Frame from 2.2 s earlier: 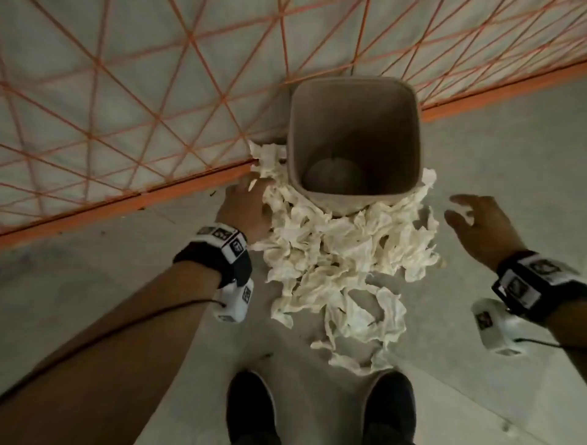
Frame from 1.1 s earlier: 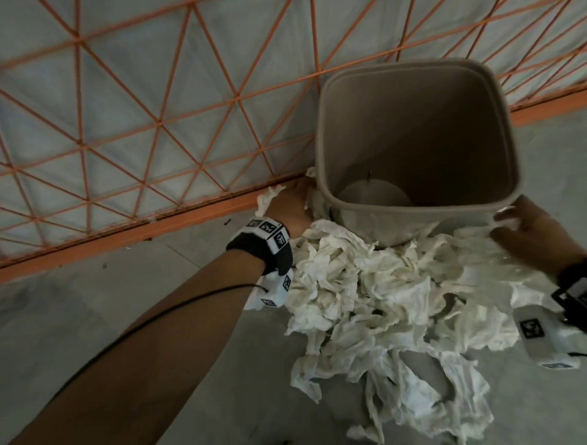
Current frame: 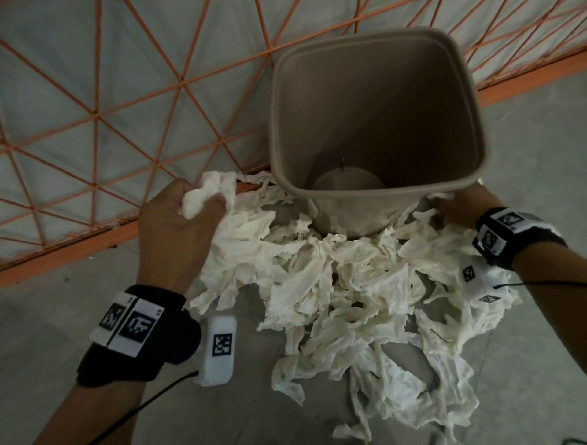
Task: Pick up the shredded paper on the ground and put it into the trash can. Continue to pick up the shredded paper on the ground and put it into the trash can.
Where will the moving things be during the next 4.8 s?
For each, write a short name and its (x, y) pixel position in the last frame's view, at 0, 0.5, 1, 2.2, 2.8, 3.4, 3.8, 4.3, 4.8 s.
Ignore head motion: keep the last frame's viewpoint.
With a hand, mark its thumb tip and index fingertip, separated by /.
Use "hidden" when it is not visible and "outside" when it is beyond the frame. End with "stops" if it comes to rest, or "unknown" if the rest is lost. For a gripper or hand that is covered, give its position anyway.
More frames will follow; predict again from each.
shredded white paper: (353, 289) (367, 297) hidden (386, 361) (358, 307) (351, 302) (344, 308) (349, 298) (346, 303)
left hand: (220, 193)/(209, 215) (275, 194)/(268, 177) unknown
right hand: (429, 202)/(438, 187) (460, 206)/(463, 219) unknown

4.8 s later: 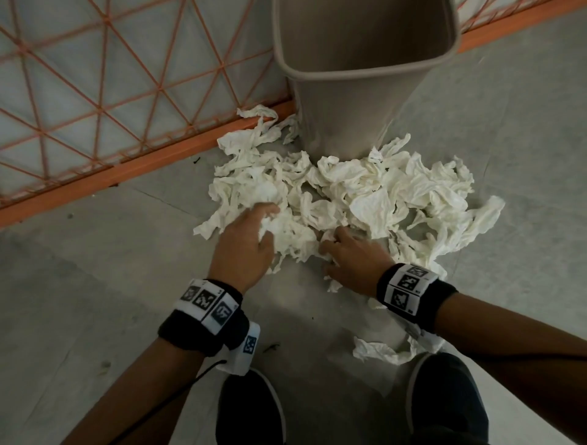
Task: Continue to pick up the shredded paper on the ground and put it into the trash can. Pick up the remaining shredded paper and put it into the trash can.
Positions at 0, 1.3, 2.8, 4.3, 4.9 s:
shredded white paper: (339, 202) (360, 198) (372, 192) (363, 186) (354, 198)
left hand: (267, 231)/(276, 207) (327, 259)/(339, 234) (332, 138)/(284, 185) (258, 109)/(265, 101) (289, 140)/(289, 142)
right hand: (327, 263)/(322, 250) (367, 282)/(365, 279) (415, 188)/(410, 195) (454, 101)/(443, 89) (399, 201)/(399, 187)

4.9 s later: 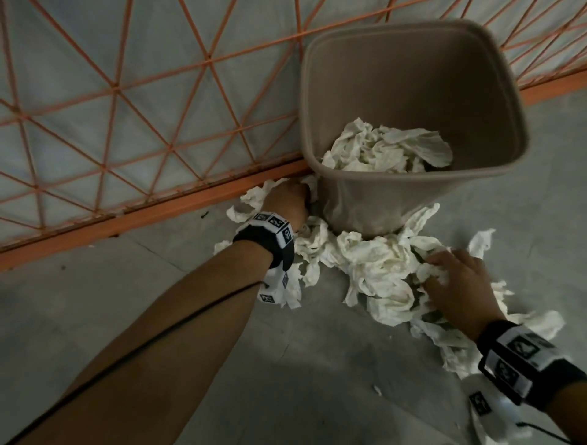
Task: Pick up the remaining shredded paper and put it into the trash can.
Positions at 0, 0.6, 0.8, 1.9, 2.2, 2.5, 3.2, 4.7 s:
shredded white paper: (376, 271) (376, 269) (381, 274) outside (412, 128) (412, 128) (368, 267) (419, 334)
left hand: (306, 202)/(306, 202) (288, 230)/(275, 242) (268, 250)/(269, 246) outside outside (272, 172)/(281, 161) (314, 248)/(312, 247) (303, 325)/(291, 314)
right hand: (429, 283)/(429, 266) (418, 284)/(428, 291) (448, 280)/(440, 268) outside (494, 29)/(457, 9) (560, 139)/(544, 120) (388, 278)/(395, 261) (419, 336)/(411, 323)

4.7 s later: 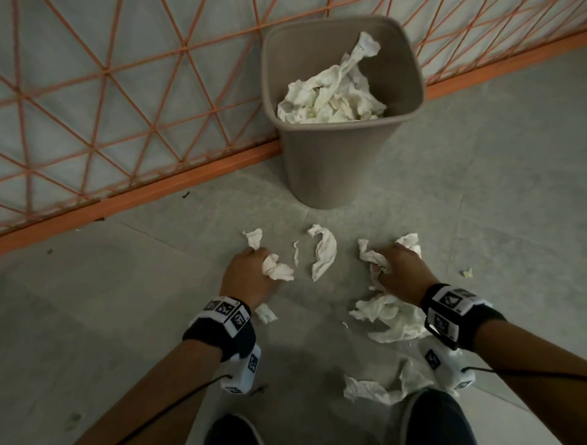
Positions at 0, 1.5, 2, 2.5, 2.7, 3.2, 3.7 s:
shredded white paper: (371, 266) (420, 308) (397, 286) (398, 312) (413, 276) (422, 239) outside
left hand: (279, 276)/(269, 270) (397, 332)/(397, 290) (359, 287)/(356, 274) (395, 348)/(368, 325) (368, 388)/(393, 367) (338, 288)/(353, 274) outside
right hand: (375, 275)/(369, 267) (399, 273)/(402, 242) (403, 273)/(404, 255) (407, 281)/(398, 271) (424, 265)/(408, 265) (414, 236)/(413, 233) outside

